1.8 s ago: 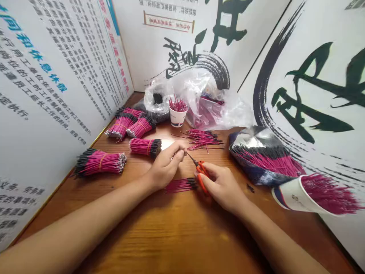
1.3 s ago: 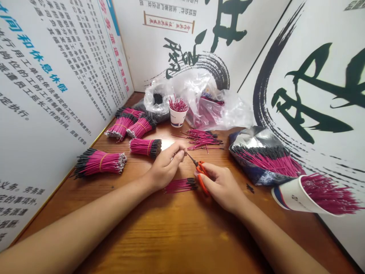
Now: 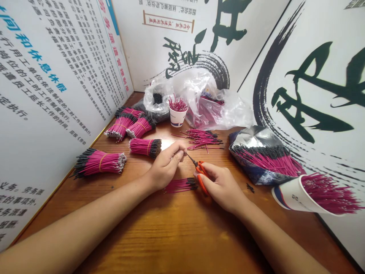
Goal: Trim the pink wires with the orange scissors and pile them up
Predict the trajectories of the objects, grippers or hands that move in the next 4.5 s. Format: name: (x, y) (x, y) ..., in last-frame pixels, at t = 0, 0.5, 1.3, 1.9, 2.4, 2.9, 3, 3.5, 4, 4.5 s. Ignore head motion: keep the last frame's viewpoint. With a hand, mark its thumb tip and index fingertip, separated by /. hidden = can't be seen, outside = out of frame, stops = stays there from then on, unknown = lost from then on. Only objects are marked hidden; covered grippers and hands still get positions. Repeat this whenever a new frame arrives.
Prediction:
orange scissors: (200, 170) (201, 167) (200, 170) (203, 168) (209, 170) (211, 167) (206, 167) (200, 169) (200, 169) (217, 156)
pink wire: (184, 151) (186, 150) (184, 152) (187, 158) (198, 167) (194, 161) (192, 158) (186, 151) (185, 151) hidden
left hand: (185, 151)/(186, 158) (184, 151)/(185, 159) (185, 151)/(185, 159) (186, 156)/(188, 164) (196, 168)/(196, 172) (191, 164)/(193, 167) (190, 161)/(192, 163) (185, 153)/(187, 154) (184, 153)/(187, 154) (190, 171)/(188, 173)
right hand: (197, 175)/(202, 184) (198, 172)/(202, 181) (197, 175)/(203, 184) (197, 173)/(197, 177) (199, 173)/(205, 180) (202, 170)/(204, 174) (200, 171)/(201, 174) (196, 174)/(200, 180) (195, 175)/(202, 183) (211, 157)/(211, 158)

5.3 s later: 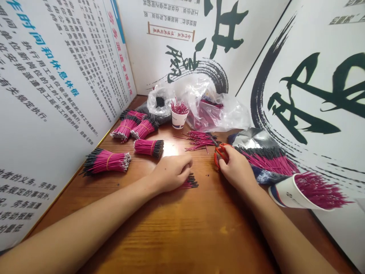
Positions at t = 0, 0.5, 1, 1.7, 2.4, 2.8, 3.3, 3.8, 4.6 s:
orange scissors: (220, 152) (209, 157) (208, 158) (212, 159) (206, 166) (208, 167) (202, 169) stops
pink wire: hidden (200, 161) (201, 164) (194, 160) (197, 165) (198, 166) (188, 152) stops
left hand: (187, 167)/(188, 170) (187, 168)/(188, 172) (191, 177)/(204, 172) (186, 165)/(190, 167) (197, 165)/(194, 166) (198, 167)/(196, 169) (186, 153)/(189, 155) stops
right hand: (221, 159)/(217, 153) (211, 163)/(206, 161) (207, 164)/(205, 163) (211, 163)/(208, 161) (202, 171)/(203, 173) (201, 171)/(204, 174) (197, 174)/(202, 179) stops

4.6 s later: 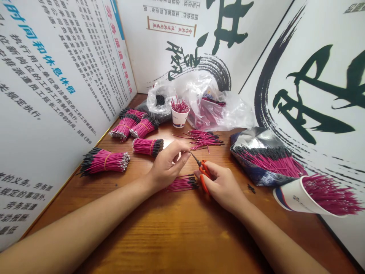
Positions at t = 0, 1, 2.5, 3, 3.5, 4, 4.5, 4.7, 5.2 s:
orange scissors: (202, 169) (203, 169) (211, 167) (204, 168) stops
right hand: (198, 175)/(202, 181) (195, 173)/(206, 183) (201, 169)/(197, 166) (199, 172)/(205, 181) stops

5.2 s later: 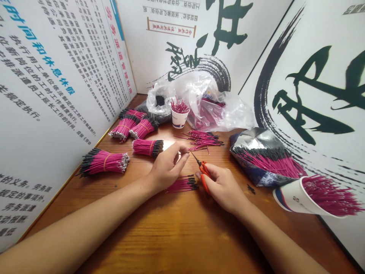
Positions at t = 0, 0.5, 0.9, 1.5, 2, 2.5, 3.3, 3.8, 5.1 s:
orange scissors: (203, 169) (203, 169) (203, 169) (203, 169) (203, 169) (202, 170) (202, 170) (202, 170) (210, 157)
left hand: (187, 155)/(187, 155) (188, 155)/(188, 156) (188, 155)/(189, 156) (187, 155)/(191, 156) (186, 154)/(191, 156) (187, 154)/(189, 158) (186, 153)/(190, 158) (187, 154)/(190, 159) (190, 167)/(188, 172)
right hand: (199, 174)/(206, 184) (198, 174)/(205, 183) (198, 173)/(206, 184) (198, 174)/(206, 184) (198, 174)/(206, 185) (199, 176)/(206, 185) (197, 174)/(206, 184) (198, 175)/(207, 184) (207, 159)/(208, 163)

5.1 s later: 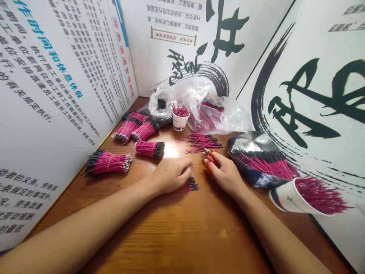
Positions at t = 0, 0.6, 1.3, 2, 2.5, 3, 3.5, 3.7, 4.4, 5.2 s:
orange scissors: (209, 159) (209, 156) (206, 157) (207, 160) (206, 162) (212, 162) (218, 160) (219, 160) stops
left hand: (190, 169)/(188, 173) (190, 169)/(188, 175) (190, 169)/(189, 174) (188, 166)/(188, 170) (185, 162)/(183, 165) (187, 164)/(186, 166) (191, 163)/(191, 166) (193, 167)/(193, 171) (192, 163)/(190, 166) (192, 166)/(191, 171)

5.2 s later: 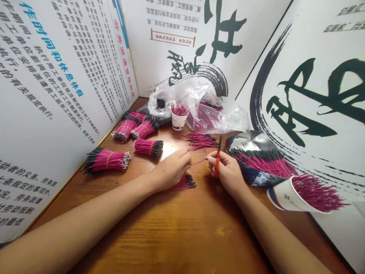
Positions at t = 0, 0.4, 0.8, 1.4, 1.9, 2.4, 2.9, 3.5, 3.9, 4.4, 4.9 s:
orange scissors: (218, 159) (206, 167) (200, 169) stops
pink wire: (198, 162) (195, 164) (189, 152) stops
left hand: (189, 164)/(188, 169) (194, 165)/(192, 168) (186, 154)/(188, 158) (184, 152)/(189, 152) stops
right hand: (207, 156)/(208, 160) (195, 167)/(198, 173) (192, 171)/(203, 180) (193, 171)/(204, 181) stops

